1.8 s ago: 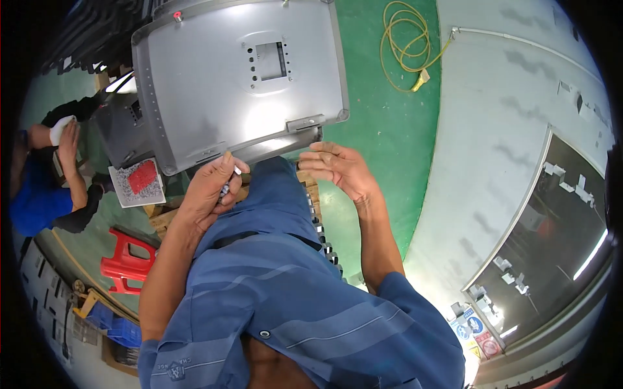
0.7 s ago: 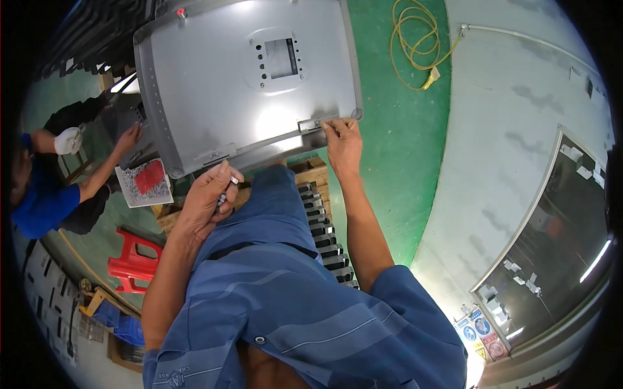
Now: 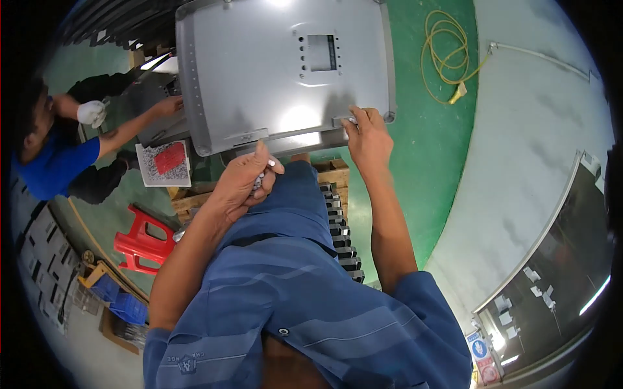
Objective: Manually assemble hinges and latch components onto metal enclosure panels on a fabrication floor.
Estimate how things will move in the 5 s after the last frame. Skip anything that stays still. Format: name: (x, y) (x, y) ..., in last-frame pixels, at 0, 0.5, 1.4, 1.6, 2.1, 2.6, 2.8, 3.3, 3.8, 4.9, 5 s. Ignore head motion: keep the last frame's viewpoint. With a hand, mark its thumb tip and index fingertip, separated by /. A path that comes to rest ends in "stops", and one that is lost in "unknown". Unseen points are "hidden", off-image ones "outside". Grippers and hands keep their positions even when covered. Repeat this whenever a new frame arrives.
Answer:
handful of small gray caps: (259, 181) (245, 188) (220, 194) (222, 194) (225, 195) (227, 196) (227, 195) (229, 196) (228, 196) (216, 198) (215, 198)
left hand: (262, 142)/(276, 171) (244, 150)/(259, 178) (225, 176)/(240, 176) (226, 176)/(242, 177) (230, 177)/(245, 178) (231, 178)/(246, 179) (231, 177)/(246, 179) (233, 179)/(247, 180) (232, 179)/(246, 181) (211, 163)/(226, 181) (209, 162)/(226, 181)
right hand: (343, 124)/(348, 115) (265, 171)/(265, 167) (265, 145)/(261, 137) (267, 146)/(261, 136) (265, 143)/(261, 136) (263, 141)/(261, 135) (262, 141)/(261, 136) (262, 144)/(261, 139) (260, 143)/(263, 140) (228, 175)/(229, 164) (223, 180)/(223, 170)

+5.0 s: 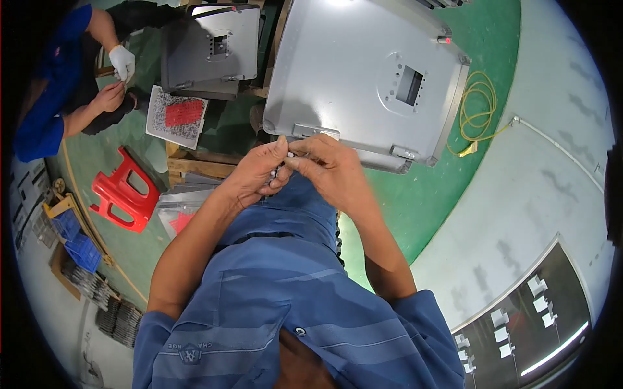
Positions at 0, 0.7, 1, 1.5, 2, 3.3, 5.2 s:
gray metal enclosure panel: (365, 78) (365, 78) (365, 78) (365, 78) (365, 78) (365, 78) (345, 79)
left hand: (284, 135)/(291, 162) (269, 139)/(273, 167) (268, 137)/(272, 165) (269, 139)/(273, 165) (272, 139)/(276, 166) (280, 140)/(281, 165) (253, 78)/(240, 83)
right hand: (296, 161)/(297, 150) (320, 130)/(322, 123) (323, 129)/(323, 124) (323, 132)/(325, 129) (323, 141)/(321, 134) (318, 145)/(313, 134) (425, 104)/(423, 113)

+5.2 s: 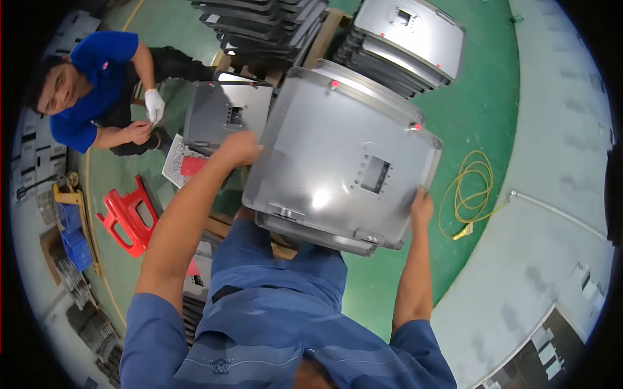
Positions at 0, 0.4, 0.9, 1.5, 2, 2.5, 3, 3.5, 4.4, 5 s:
gray metal enclosure panel: (343, 160) (335, 139) (219, 121) (229, 121) (228, 107) stops
handful of small gray caps: hidden hidden hidden hidden (205, 157) (268, 167) (326, 193) (334, 195) (347, 199) (349, 196)
left hand: (259, 148)/(247, 150) (243, 171)/(239, 178) (200, 194)/(203, 200) (223, 175)/(221, 179) (202, 145)/(214, 145) (275, 128)/(303, 144) (342, 164)/(353, 184) (341, 176)/(338, 195) (364, 184)/(365, 191) (359, 180)/(362, 195)
right hand: (419, 187)/(418, 196) (467, 149)/(468, 159) (255, 67)/(261, 66) (245, 65)/(250, 63) (211, 131)/(213, 128) (287, 151)/(285, 146) (404, 162)/(404, 157) (350, 194)/(355, 184) (439, 137)/(439, 137) (437, 136)/(437, 135)

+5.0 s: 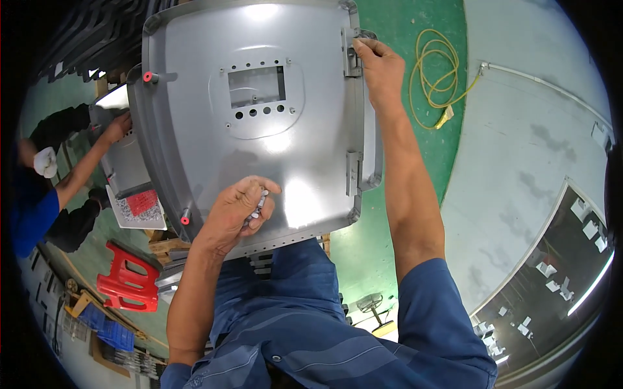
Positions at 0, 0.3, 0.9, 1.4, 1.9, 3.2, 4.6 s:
handful of small gray caps: (257, 208) (262, 206) (270, 184) (280, 185) (268, 193) (265, 189) (312, 219)
left hand: (258, 182)/(276, 191) (268, 176)/(284, 181) (272, 145)/(288, 159) (288, 142)/(302, 147) (272, 156)/(288, 166) (264, 144)/(287, 147) (326, 198)/(328, 199)
right hand: (359, 44)/(359, 41) (351, 46)/(354, 46) (303, 149)/(299, 132) (306, 157)/(300, 148) (366, 56)/(364, 56) (308, 148)/(307, 131) (356, 178)/(360, 171)

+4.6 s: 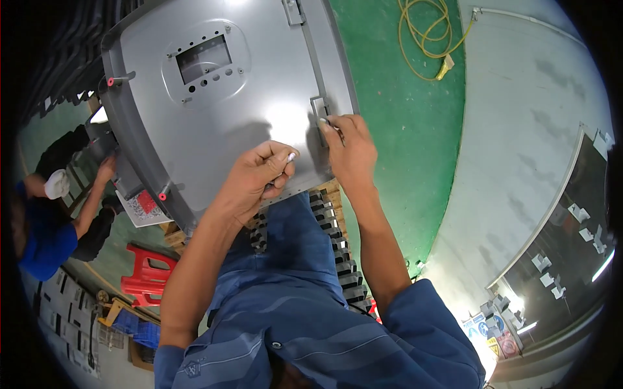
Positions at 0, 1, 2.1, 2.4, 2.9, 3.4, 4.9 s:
gray metal enclosure panel: (222, 97) (222, 97) (222, 97) (222, 97) (226, 99) (221, 111) (130, 149)
handful of small gray caps: (277, 175) (282, 188) (258, 193) hidden hidden hidden hidden
left hand: (287, 150)/(295, 152) (291, 169)/(300, 169) (258, 157)/(275, 159) (204, 170)/(220, 177) (135, 139)/(134, 153) (133, 146)/(129, 158) (111, 180)/(114, 185)
right hand: (329, 127)/(332, 120) (335, 133)/(338, 128) (269, 177)/(269, 173) (312, 123)/(314, 115) (309, 51)/(329, 54) (312, 56)/(325, 57) (150, 113)/(157, 109)

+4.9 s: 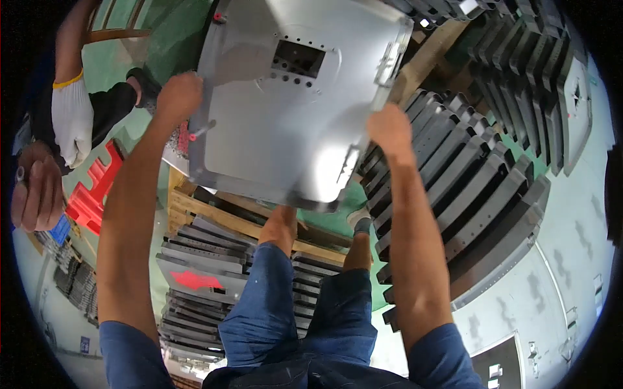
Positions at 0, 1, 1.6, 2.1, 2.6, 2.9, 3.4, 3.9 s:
handful of small gray caps: hidden hidden (377, 310) (435, 349) (430, 370) (428, 371) (432, 352) (464, 333)
left hand: (198, 82)/(191, 89) (249, 174)/(256, 182) (392, 295)/(401, 288) (457, 338)/(455, 335) (451, 364)/(449, 358) (451, 366)/(446, 359) (447, 345)/(447, 345) (478, 325)/(475, 319)
right hand: (376, 116)/(377, 116) (279, 111)/(281, 106) (383, 321)/(394, 307) (446, 348)/(449, 346) (442, 375)/(446, 373) (440, 379)/(444, 374) (465, 364)/(464, 359) (527, 259)/(523, 253)

